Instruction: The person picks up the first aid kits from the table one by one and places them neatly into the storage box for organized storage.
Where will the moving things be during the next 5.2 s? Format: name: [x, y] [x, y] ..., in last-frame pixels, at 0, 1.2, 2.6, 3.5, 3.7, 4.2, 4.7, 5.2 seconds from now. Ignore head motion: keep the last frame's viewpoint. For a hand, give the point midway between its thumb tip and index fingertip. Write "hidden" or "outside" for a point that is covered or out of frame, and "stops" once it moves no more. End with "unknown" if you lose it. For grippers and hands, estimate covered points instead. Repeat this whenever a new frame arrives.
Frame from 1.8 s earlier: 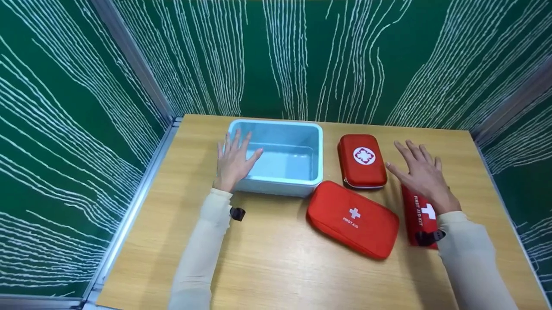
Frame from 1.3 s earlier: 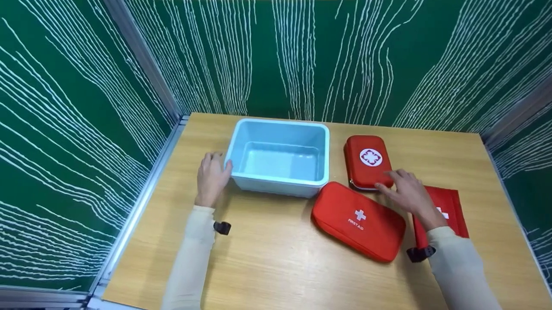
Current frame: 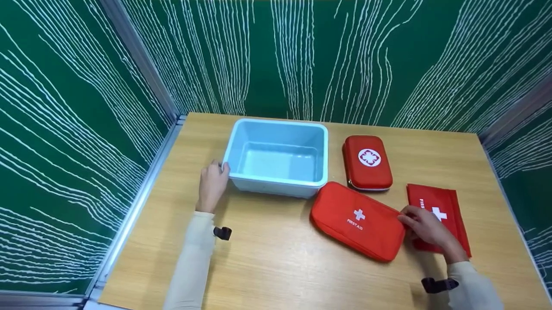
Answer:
large red first aid case: [358, 221] [366, 154] [303, 155] [275, 164] stops
right hand: [407, 218] [425, 138] [343, 128] [324, 139] [327, 140] [387, 152] [403, 173] [390, 176]

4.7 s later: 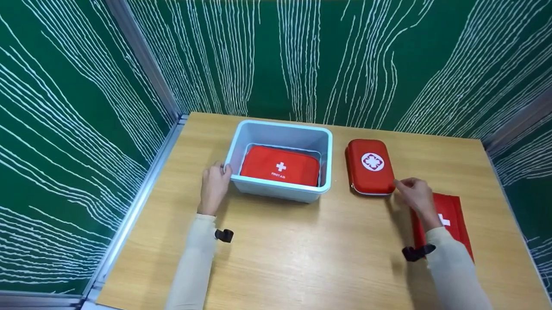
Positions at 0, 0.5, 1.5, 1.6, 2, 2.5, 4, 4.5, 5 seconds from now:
small red case with round white emblem: [371, 166] [370, 167] [373, 163] [375, 162] [384, 149] [379, 131] [307, 161] [289, 166] [286, 168]
right hand: [407, 179] [393, 181] [405, 172] [408, 170] [424, 154] [429, 131] [343, 139] [335, 148] [366, 154]

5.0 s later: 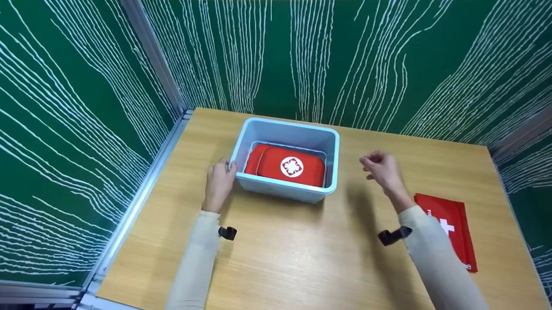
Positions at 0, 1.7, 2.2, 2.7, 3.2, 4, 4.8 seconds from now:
flat red first aid kit pouch: [448, 231] [448, 229] [453, 213] [453, 193] [427, 160] [358, 149] [315, 164]
right hand: [374, 157] [483, 242] [496, 219] [504, 194] [485, 155] [408, 132] [351, 135]

